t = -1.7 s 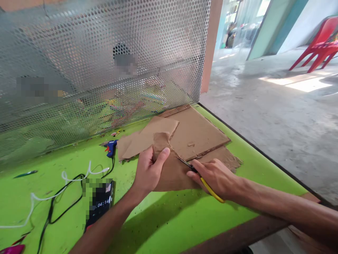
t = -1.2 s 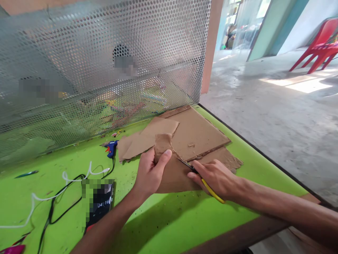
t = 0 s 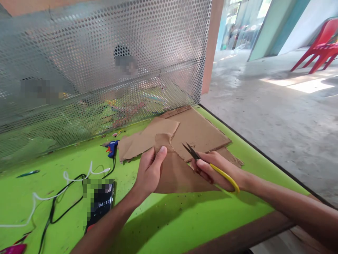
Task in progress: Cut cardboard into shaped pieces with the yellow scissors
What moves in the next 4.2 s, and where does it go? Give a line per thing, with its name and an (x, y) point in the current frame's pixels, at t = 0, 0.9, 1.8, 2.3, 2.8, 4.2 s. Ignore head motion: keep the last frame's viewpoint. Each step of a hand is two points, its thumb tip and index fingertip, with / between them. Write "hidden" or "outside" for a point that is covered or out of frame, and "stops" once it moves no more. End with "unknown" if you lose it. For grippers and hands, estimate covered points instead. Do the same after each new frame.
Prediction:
yellow-handled scissors: (209, 166) (205, 165) (206, 163) (174, 152) (165, 142) (166, 143)
pointed cardboard piece: (174, 171) (180, 179) (154, 158) (116, 150) (118, 148) (142, 153)
left hand: (166, 147)/(164, 160) (176, 152)/(170, 166) (149, 138)/(149, 147) (100, 129)/(103, 138) (99, 129)/(101, 141) (143, 146)/(141, 146)
right hand: (193, 163)/(200, 173) (188, 170)/(189, 169) (190, 163)/(188, 165) (156, 156)/(161, 156) (150, 144)/(157, 148) (152, 151)/(159, 151)

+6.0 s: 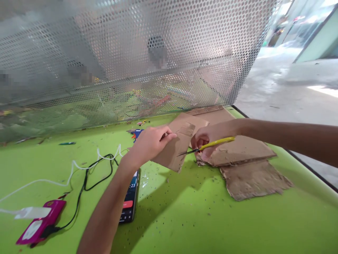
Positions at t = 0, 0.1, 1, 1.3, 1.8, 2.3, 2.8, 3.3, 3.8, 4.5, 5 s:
yellow-handled scissors: hidden hidden (206, 141) (204, 139) (202, 146) (199, 151) (200, 150) (200, 148) (200, 147) (203, 143) (203, 141)
pointed cardboard piece: (173, 150) (173, 149) (166, 133) (170, 131) (168, 127) (176, 130) (175, 131) (173, 128) (174, 128) stops
left hand: (176, 135)/(172, 139) (177, 135)/(172, 140) (161, 120)/(158, 126) (163, 117)/(162, 124) (171, 121)/(166, 120) (178, 126)/(173, 124) (180, 127)/(173, 126) (181, 126)/(172, 125) (182, 127)/(175, 125) stops

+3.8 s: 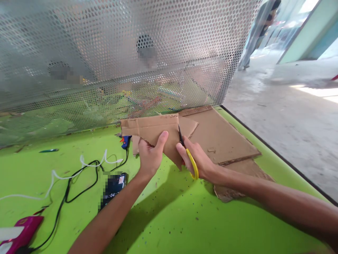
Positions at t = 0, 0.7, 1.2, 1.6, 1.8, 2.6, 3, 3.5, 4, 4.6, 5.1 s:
yellow-handled scissors: (186, 151) (190, 146) (190, 145) (188, 146) (188, 147) (189, 145) (191, 144) stops
right hand: (174, 145)/(180, 150) (176, 142)/(183, 145) (177, 140)/(184, 144) (177, 142)/(183, 146) (178, 141)/(184, 146) (177, 141)/(184, 145) (179, 140)/(187, 146) (177, 140)/(185, 145) (180, 138)/(188, 145) stops

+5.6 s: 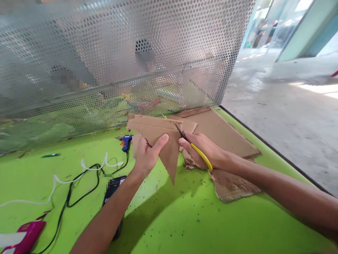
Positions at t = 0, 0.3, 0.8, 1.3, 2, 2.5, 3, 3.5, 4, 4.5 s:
pointed cardboard piece: (162, 138) (161, 136) (158, 134) (162, 138) (161, 137) (159, 136) (151, 132) (159, 136) stops
left hand: (166, 136)/(162, 128) (165, 134)/(160, 129) (163, 133)/(158, 129) (168, 136)/(165, 131) (166, 137)/(163, 134) (165, 135)/(161, 131) (154, 129)/(150, 126) (165, 134)/(160, 129) (167, 135)/(163, 133) (169, 136)/(167, 132)

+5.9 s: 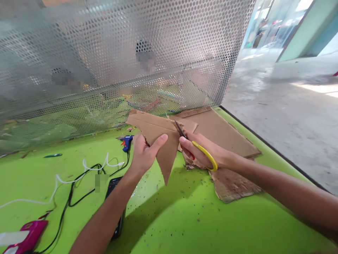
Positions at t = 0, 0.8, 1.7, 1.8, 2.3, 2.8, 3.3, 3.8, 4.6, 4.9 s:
left hand: (166, 137)/(161, 133) (164, 135)/(159, 129) (167, 137)/(164, 136) (168, 137)/(165, 136) (167, 138)/(163, 135) (169, 137)/(166, 135) (169, 138)/(167, 134) (166, 138)/(164, 137) (169, 142)/(166, 138) (169, 142)/(166, 138)
right hand: (177, 139)/(188, 150) (177, 140)/(188, 152) (177, 138)/(189, 152) (176, 140)/(190, 152) (179, 138)/(190, 149) (176, 138)/(190, 152) (177, 140)/(184, 141) stops

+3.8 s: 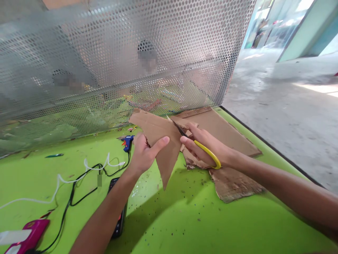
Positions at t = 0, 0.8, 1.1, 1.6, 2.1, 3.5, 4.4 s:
pointed cardboard piece: (162, 139) (163, 142) (163, 141) (165, 142) (165, 144) (166, 142) (161, 150)
left hand: (167, 138)/(164, 137) (169, 142)/(167, 138) (169, 142)/(167, 138) (174, 143)/(170, 137) (172, 145)/(168, 139) (173, 144)/(170, 139) (166, 151)/(164, 143)
right hand: (178, 138)/(183, 138) (180, 141)/(185, 141) (179, 140)/(184, 141) (178, 140)/(188, 141) (181, 141)/(190, 145) (179, 141)/(187, 144) unknown

